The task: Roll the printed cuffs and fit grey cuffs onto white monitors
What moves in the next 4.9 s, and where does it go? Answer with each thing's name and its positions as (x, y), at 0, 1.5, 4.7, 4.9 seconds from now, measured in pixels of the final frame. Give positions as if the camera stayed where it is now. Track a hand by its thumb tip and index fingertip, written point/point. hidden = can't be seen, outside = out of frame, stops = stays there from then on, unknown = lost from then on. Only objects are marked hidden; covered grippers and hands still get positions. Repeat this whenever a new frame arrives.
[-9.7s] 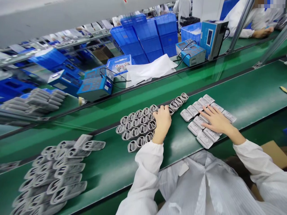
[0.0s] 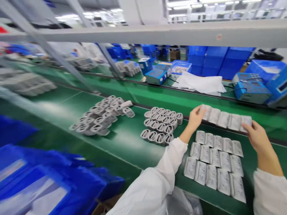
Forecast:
row of rolled grey printed cuffs: (224, 119) (233, 115) (226, 113) (226, 114)
left hand: (206, 109)/(204, 106) (203, 108)/(204, 94) (207, 113)/(196, 94) (207, 114)/(196, 95)
right hand: (242, 125)/(250, 121) (249, 120)/(267, 107) unknown

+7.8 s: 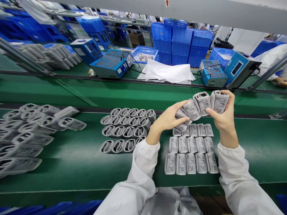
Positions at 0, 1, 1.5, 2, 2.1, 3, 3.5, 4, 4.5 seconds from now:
row of rolled grey printed cuffs: (197, 107) (186, 115) (181, 115) (181, 115) (181, 115) (182, 113) (184, 107) (184, 109) (183, 109)
rolled grey printed cuff: hidden hidden (113, 132) (67, 125) (62, 141) stops
rolled grey printed cuff: hidden (217, 102) (216, 103) (214, 104) (205, 105) (197, 113) (212, 110) (211, 114) (209, 114)
left hand: (188, 119)/(189, 101) (189, 110)/(193, 103) (120, 135)/(105, 125) (79, 127)/(61, 123) (96, 123)/(85, 118) (177, 113)/(172, 103) (169, 99)/(170, 96) (169, 101)/(168, 97) (169, 101)/(167, 97)

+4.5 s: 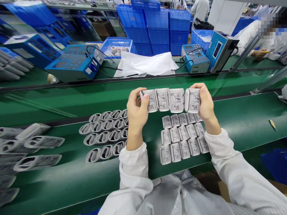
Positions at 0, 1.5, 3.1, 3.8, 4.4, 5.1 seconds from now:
row of rolled grey printed cuffs: (163, 100) hidden (172, 106) (172, 106) hidden hidden
row of rolled grey printed cuffs: (183, 119) (183, 119) (183, 119) (184, 115) (188, 101) (183, 102)
rolled grey printed cuff: (192, 100) (179, 102) (20, 153) stops
left hand: (147, 94)/(146, 90) (181, 106)/(178, 94) (69, 156)/(39, 166) (169, 118)/(163, 110) (156, 123)/(146, 91) (144, 112)/(141, 89)

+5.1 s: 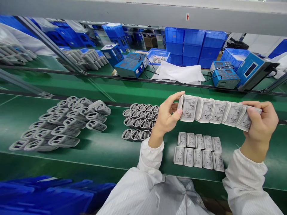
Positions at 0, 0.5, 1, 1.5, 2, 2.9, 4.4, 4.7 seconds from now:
left hand: (182, 111)/(185, 94) (184, 111)/(184, 95) (185, 114)/(185, 95) (184, 119)/(184, 91) (196, 115)/(179, 88) (191, 117)/(175, 90) (192, 120)/(174, 90) (191, 120)/(175, 91)

